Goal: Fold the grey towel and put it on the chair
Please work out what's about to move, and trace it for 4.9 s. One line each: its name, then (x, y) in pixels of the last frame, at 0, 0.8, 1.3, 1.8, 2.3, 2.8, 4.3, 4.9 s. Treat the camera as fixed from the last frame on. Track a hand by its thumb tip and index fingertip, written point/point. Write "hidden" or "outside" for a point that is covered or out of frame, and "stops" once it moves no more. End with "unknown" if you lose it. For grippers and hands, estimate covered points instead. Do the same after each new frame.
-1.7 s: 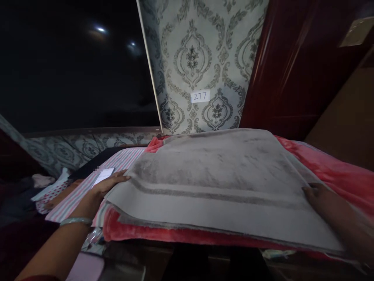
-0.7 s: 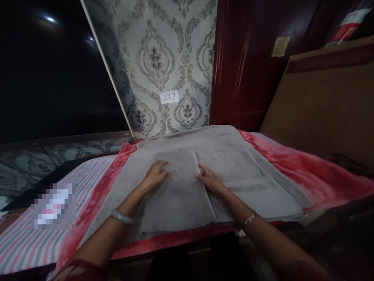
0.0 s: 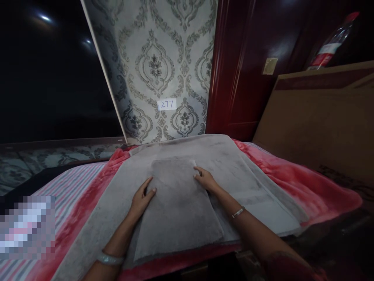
left hand: (155, 188)/(152, 178) (152, 189)/(153, 179) (156, 189)/(154, 177) (161, 200)/(154, 181) (169, 243)/(173, 216) (177, 245)/(184, 219) (183, 173)/(187, 168) (190, 169)/(195, 167)
right hand: (195, 177)/(192, 167) (193, 169)/(188, 161) (202, 194)/(200, 175) (208, 213)/(204, 191) (183, 230)/(174, 210) (174, 204)/(163, 194) (167, 255)/(152, 247) (179, 236)/(164, 219)

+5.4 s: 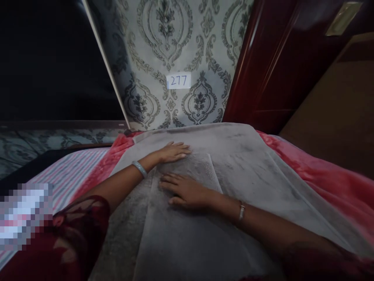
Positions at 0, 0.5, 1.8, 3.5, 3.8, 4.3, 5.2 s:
grey towel: (216, 212) (216, 212) (217, 196) (202, 202) (200, 200) (195, 209) (188, 207)
left hand: (187, 158)/(192, 154) (181, 161)/(187, 156) (219, 180)/(220, 167) (170, 184)/(173, 171) (169, 178)/(171, 166) (163, 213)/(159, 181) (164, 172)/(153, 158)
right hand: (166, 206)/(158, 185) outside (291, 191)/(290, 184) (204, 209)/(195, 198) (207, 218)/(195, 203) (199, 223)/(190, 202) (165, 233)/(159, 201)

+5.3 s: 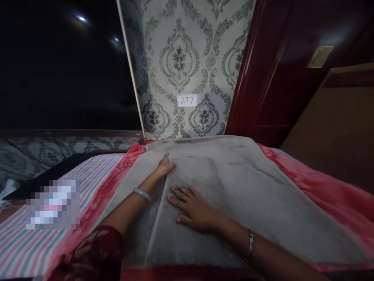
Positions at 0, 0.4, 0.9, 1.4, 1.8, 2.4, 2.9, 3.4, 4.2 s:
right hand: (173, 225)/(167, 200) (172, 232)/(162, 204) (189, 224)/(177, 198) (203, 222)/(193, 196) (198, 248)/(182, 217) (171, 279)/(152, 242) (171, 242)/(161, 213) (198, 245)/(188, 214) (235, 214)/(236, 219)

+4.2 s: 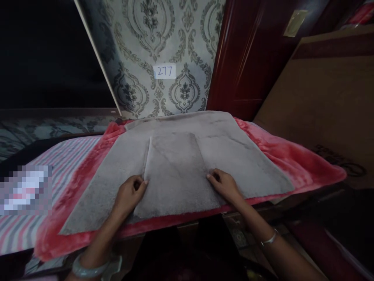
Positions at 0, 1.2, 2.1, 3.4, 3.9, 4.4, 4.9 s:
left hand: (146, 181)/(143, 184) (148, 185)/(142, 195) (153, 155)/(161, 151) (164, 148)/(164, 140) (149, 141)/(153, 138) (153, 138)/(154, 134) (166, 150)/(166, 142)
right hand: (208, 175)/(209, 180) (204, 174)/(210, 180) (153, 189)/(147, 170) (176, 148)/(176, 140) (152, 152)/(155, 143) (166, 148)/(166, 138) (172, 170)/(170, 157)

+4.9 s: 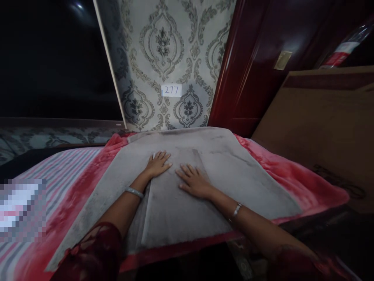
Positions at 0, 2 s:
left hand: (171, 164)/(170, 155) (158, 153)/(162, 156)
right hand: (178, 187)/(176, 172) (204, 154)/(201, 156)

